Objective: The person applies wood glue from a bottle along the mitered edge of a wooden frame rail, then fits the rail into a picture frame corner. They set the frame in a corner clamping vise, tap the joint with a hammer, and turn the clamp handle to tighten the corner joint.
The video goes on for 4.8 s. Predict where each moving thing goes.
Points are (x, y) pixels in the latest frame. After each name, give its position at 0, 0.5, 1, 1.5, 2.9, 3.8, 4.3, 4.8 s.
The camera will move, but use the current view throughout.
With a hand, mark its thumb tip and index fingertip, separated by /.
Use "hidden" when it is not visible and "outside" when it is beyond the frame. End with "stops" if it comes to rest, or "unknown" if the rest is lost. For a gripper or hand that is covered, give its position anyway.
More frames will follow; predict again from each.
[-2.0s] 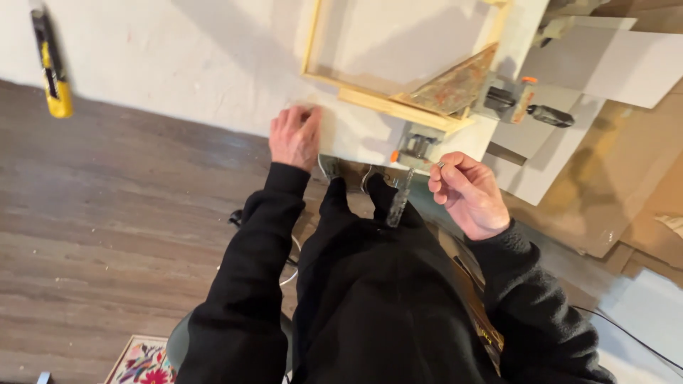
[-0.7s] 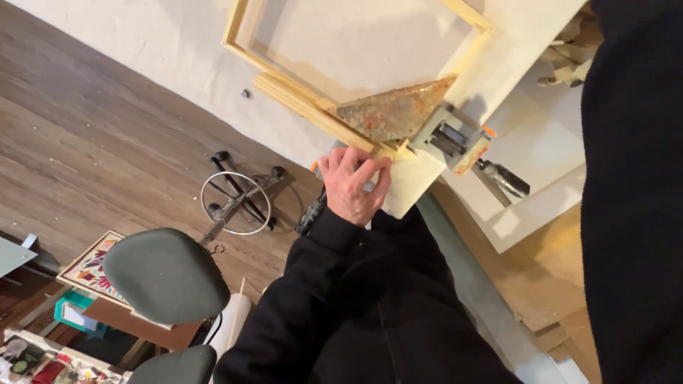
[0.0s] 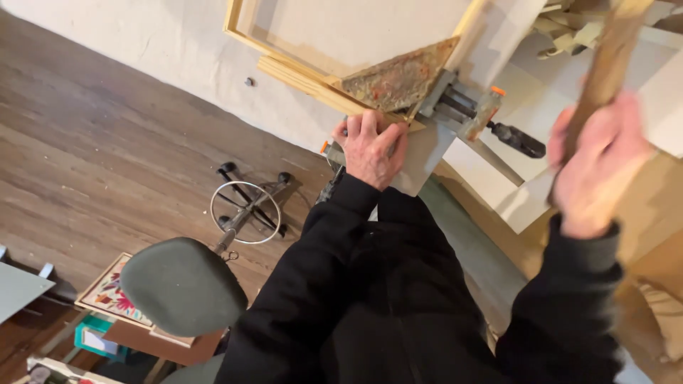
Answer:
wooden-handled hammer: (610, 59) (497, 167) (445, 177) (439, 174) (437, 173) (433, 173) (433, 172) (451, 189)
left hand: (403, 132)/(402, 131) (401, 129)/(403, 128) (403, 129)/(400, 128) (400, 131)/(399, 128) (398, 130)/(398, 127) (398, 129)/(398, 124) (398, 129)/(397, 126) (400, 134)/(396, 70)
right hand: (611, 101)/(580, 95) (470, 238)/(477, 221) (444, 241)/(462, 217) (438, 236)/(455, 208) (436, 234)/(452, 206) (433, 231)/(448, 204) (434, 229)/(449, 204) (448, 252)/(454, 237)

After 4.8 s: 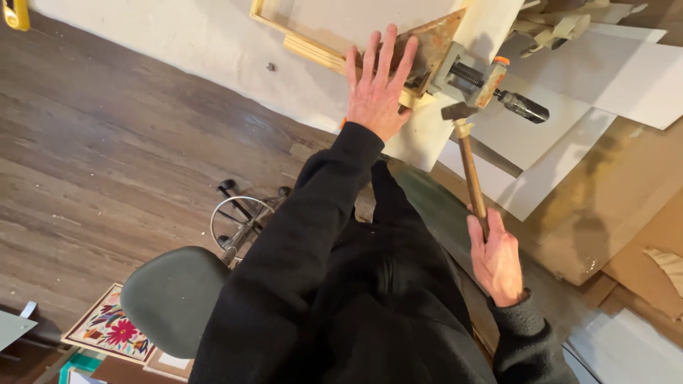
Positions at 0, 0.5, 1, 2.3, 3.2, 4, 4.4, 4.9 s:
wooden-handled hammer: (467, 158) (455, 153) (438, 162) (493, 139) hidden outside stops
black clamp screw handle: hidden hidden hidden hidden hidden (352, 169) (352, 177) (352, 186)
black clamp screw handle: (523, 107) (523, 107) (523, 107) (523, 107) (523, 107) (510, 90) (531, 96) (538, 89)
left hand: (412, 111)/(408, 39) (411, 108)/(412, 41) (410, 110)/(414, 41) (411, 111)/(408, 42) (398, 135)/(386, 112) (362, 168)/(353, 184) (367, 178)/(346, 173) (340, 177)/(362, 183)
right hand: (473, 218)/(476, 205) (462, 200)/(466, 190) (458, 199)/(463, 194) (496, 194)/(493, 191) unknown

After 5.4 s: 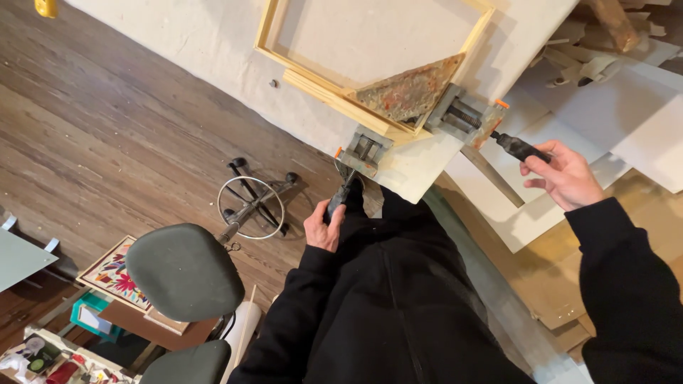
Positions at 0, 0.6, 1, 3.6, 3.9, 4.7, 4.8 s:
rectangular wooden picture frame: (374, 45) (374, 45) (374, 45) outside outside outside outside
short wooden strip: (346, 108) (346, 108) (326, 98) (308, 71) stops
yellow and black utility knife: (45, 6) (45, 6) (45, 6) (45, 6) (45, 6) (108, 10) (161, 76)
black clamp screw handle: (336, 205) hidden hidden (325, 195) stops
black clamp screw handle: (524, 150) (510, 150) stops
left hand: (342, 207)/(335, 203) (364, 174)/(330, 148) (384, 135)/(368, 87) unknown
right hand: (536, 158)/(526, 157) (538, 156)/(566, 140) (550, 138)/(561, 137) (217, 34)/(224, 26) (209, 40)/(223, 20) (158, 83)/(143, 41) (174, 90)/(158, 40)

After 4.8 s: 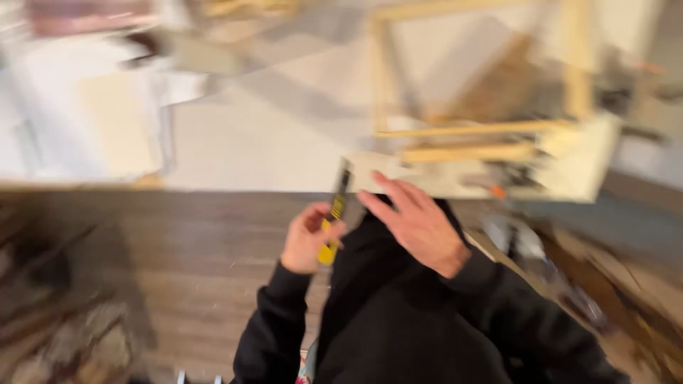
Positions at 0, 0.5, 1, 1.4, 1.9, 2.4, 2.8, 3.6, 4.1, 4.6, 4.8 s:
yellow and black utility knife: (336, 211) (636, 151) (621, 129) (599, 135) (593, 139) (596, 142) (588, 143) (576, 161) (579, 156) (600, 156) (619, 158)
left hand: (339, 224)/(331, 211) (522, 155)/(544, 127) (510, 133)/(526, 113) (508, 136)/(525, 114) (506, 136)/(523, 116) (506, 137)/(521, 117) (503, 138)/(521, 118) (503, 135)/(521, 116) (504, 137)/(518, 118) (502, 135)/(520, 113) (532, 161)/(536, 130)
right hand: (396, 216)/(370, 188) (566, 143)/(577, 128) (562, 125)/(569, 108) (558, 125)/(562, 111) (557, 122)/(563, 108) (558, 127)/(564, 110) (557, 132)/(561, 117) (556, 135)/(560, 120) (553, 128)/(560, 115) (558, 143)/(566, 131) (582, 156)/(583, 146)

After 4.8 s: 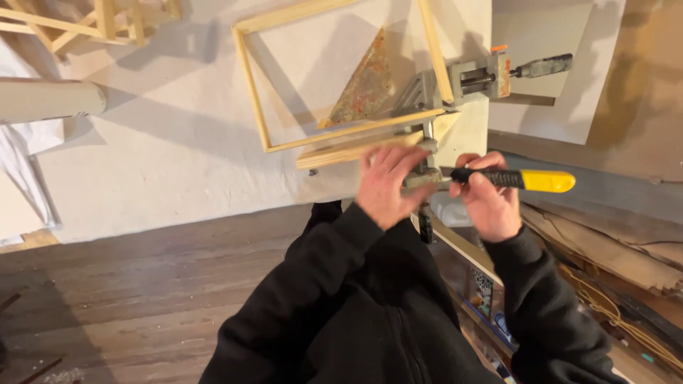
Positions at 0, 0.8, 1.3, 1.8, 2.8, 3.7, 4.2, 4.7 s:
rectangular wooden picture frame: (344, 68) (344, 68) (344, 68) (353, 58) (358, 63) (366, 63) (370, 62) (372, 58)
rusty triangular metal plate: (365, 87) (365, 87) (365, 87) (365, 87) (365, 87) (429, 84) (430, 89) (431, 95)
yellow and black utility knife: (507, 178) (144, 232) (150, 195) stops
left hand: (428, 187)/(425, 157) (180, 306)/(199, 318) (229, 176)/(234, 160) (261, 117)/(261, 100) (275, 130)/(256, 115) (407, 91)/(407, 66) (410, 90)/(411, 69) (411, 93)/(411, 72)
right hand: (473, 179)/(475, 168) (159, 224)/(154, 220) (359, 73)/(356, 54) (445, 19)/outside (444, 45)/(453, 19) (447, 30)/(452, 12) (451, 27)/(455, 8) (439, 93)/(425, 63)

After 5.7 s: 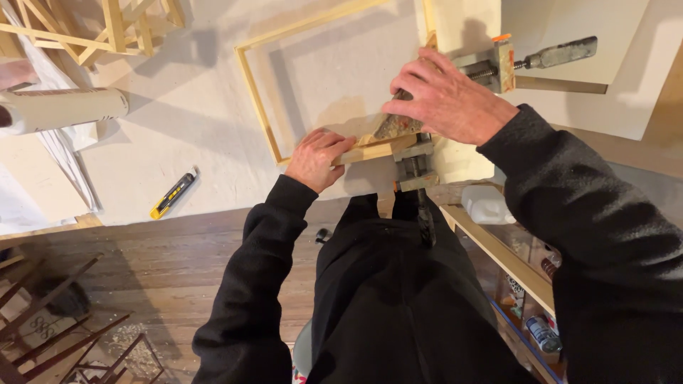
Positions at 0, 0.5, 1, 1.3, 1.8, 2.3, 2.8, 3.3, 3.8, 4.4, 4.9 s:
rusty triangular metal plate: (401, 115) (401, 113) (405, 111) (406, 101) (411, 81) stops
short wooden strip: (368, 151) (368, 152) (390, 146) (398, 143) (399, 135) (401, 137) (401, 133) (405, 129) (420, 127) (412, 108) (412, 108)
black clamp screw handle: (426, 225) (426, 225) (426, 225) (426, 225) (420, 226) (420, 227) (415, 221) stops
left hand: (339, 167)/(352, 141) (338, 169)/(348, 144) (368, 170)/(389, 147) (392, 161)/(409, 140) (395, 151)/(400, 143) (396, 149)/(396, 140) (398, 147)/(399, 137) (395, 143)/(396, 134) (401, 141)/(401, 130) (417, 144)/(417, 127) (429, 145)/(436, 108)
right hand: (423, 128)/(389, 104) (421, 126)/(395, 98) (422, 123)/(396, 96) (418, 123)/(395, 94) (413, 227)/(433, 209) (419, 224)/(422, 217) (423, 221)/(417, 220) (417, 220)/(413, 214) (425, 217)/(409, 218) (461, 205)/(445, 212) outside

